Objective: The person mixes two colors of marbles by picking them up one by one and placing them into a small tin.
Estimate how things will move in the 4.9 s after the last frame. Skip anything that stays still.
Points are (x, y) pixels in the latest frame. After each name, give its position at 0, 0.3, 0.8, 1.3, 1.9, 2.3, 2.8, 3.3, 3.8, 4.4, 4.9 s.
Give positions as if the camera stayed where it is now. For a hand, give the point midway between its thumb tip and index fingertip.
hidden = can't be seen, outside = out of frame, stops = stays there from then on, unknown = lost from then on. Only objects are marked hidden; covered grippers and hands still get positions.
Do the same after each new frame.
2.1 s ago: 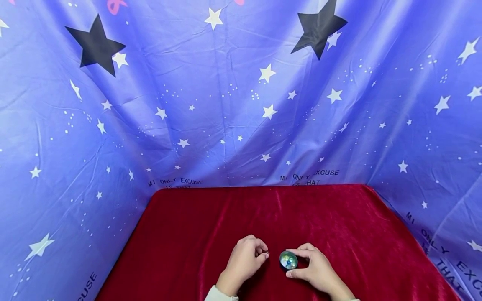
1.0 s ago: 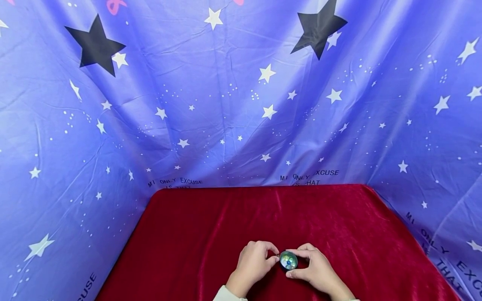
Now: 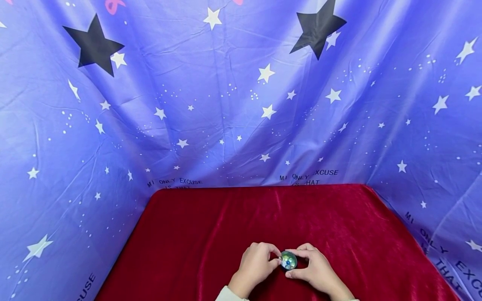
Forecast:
left hand: (288, 261) (289, 261) (288, 262) (286, 262) (276, 264) (268, 267) (259, 264) (251, 266) (243, 271) (238, 279) (247, 289)

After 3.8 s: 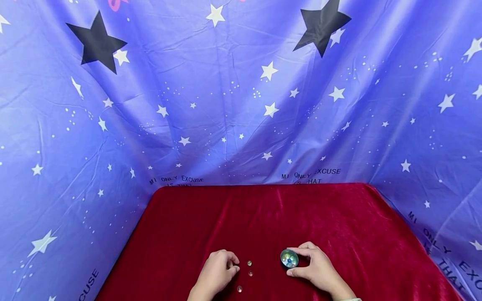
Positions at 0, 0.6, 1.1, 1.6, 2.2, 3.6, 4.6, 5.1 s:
clear glass marble: (240, 288) (240, 288) (240, 289) (240, 290) (240, 288) (239, 280) (246, 266) (249, 259)
left hand: (244, 269) (240, 276) (248, 287) (248, 298) (248, 298) (247, 287) (252, 271) (256, 263)

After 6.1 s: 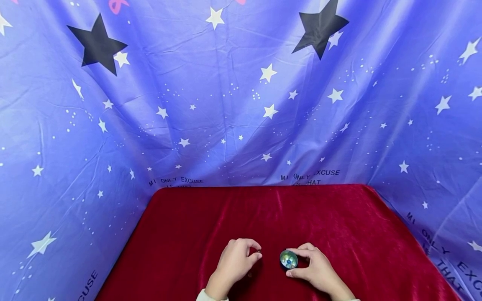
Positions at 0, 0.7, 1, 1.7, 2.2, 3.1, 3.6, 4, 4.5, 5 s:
clear glass marble: (260, 252) (264, 249) (266, 248) (271, 249) (275, 250) (281, 256) stops
left hand: (267, 254) (271, 251) (273, 251) (278, 251) (283, 253) (289, 258) stops

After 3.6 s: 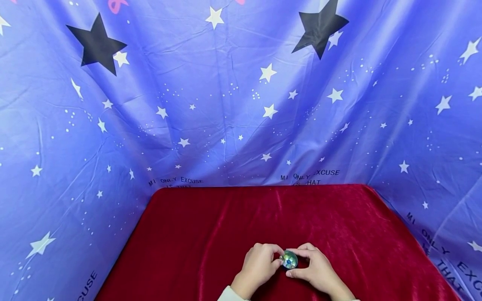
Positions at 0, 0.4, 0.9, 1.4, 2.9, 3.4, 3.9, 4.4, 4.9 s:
left hand: (291, 260) (291, 260) (290, 261) (290, 261) (278, 258) (273, 257) (266, 256) (256, 253) (254, 262)

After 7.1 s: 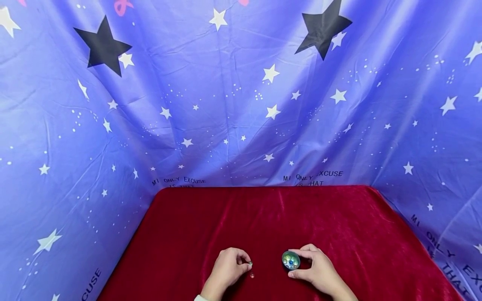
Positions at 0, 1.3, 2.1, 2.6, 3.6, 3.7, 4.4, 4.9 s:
greenish glass marble: (251, 263) (255, 260) (262, 256) (266, 254) (274, 254) (275, 254) (279, 254) (282, 254)
left hand: (256, 268) (260, 264) (267, 261) (272, 258) (279, 258) (280, 258) (285, 258) (288, 257)

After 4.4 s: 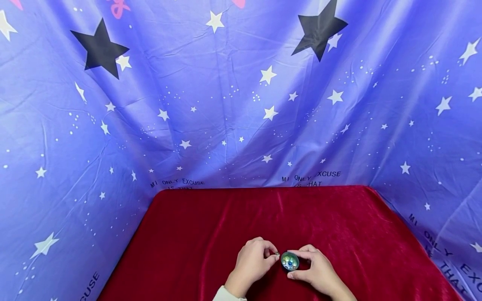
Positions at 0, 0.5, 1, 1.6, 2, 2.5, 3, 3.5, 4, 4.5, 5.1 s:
greenish glass marble: (278, 255) (280, 254) (281, 255) (284, 257) (285, 259) (286, 260) (288, 262) hidden hidden hidden hidden
left hand: (284, 259) (286, 258) (288, 259) (290, 260) (290, 262) (292, 264) (292, 265) (286, 265) (278, 265) (274, 266) (269, 269)

